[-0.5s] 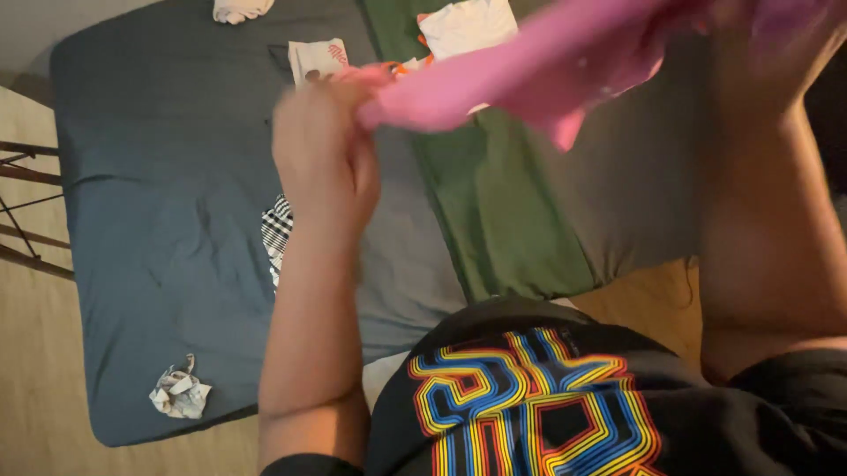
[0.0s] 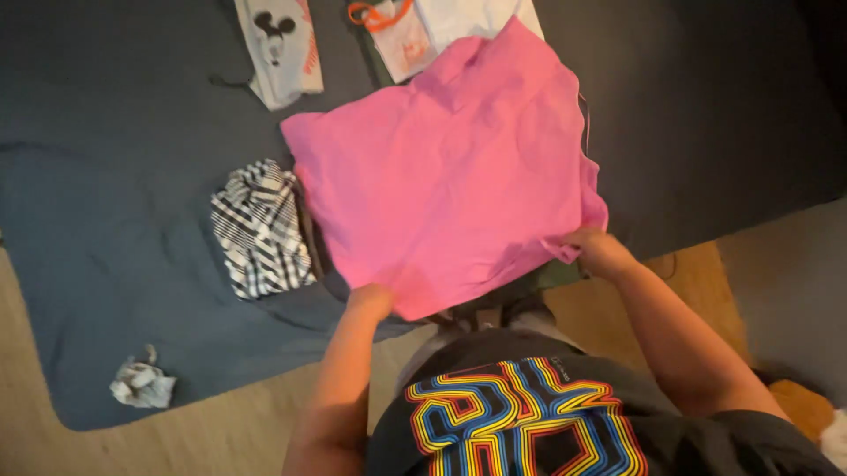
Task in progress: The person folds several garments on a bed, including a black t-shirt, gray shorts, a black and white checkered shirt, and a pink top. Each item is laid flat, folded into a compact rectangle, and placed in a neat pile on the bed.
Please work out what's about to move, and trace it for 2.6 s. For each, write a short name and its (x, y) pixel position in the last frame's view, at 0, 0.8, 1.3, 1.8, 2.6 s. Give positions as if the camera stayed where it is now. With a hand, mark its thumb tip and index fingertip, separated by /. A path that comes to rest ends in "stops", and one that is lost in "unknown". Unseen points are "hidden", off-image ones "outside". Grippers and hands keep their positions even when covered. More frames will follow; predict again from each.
pink top: (443, 178) (431, 148) (438, 152) (452, 147) (451, 141)
left hand: (384, 295)/(386, 296) (494, 238)/(497, 210) (504, 240)/(508, 218) (408, 251)/(392, 236) (352, 271)/(348, 274)
right hand: (557, 240)/(563, 248) (573, 179)/(582, 174) (614, 171)/(616, 161) (473, 237)/(462, 231) (352, 195)/(340, 175)

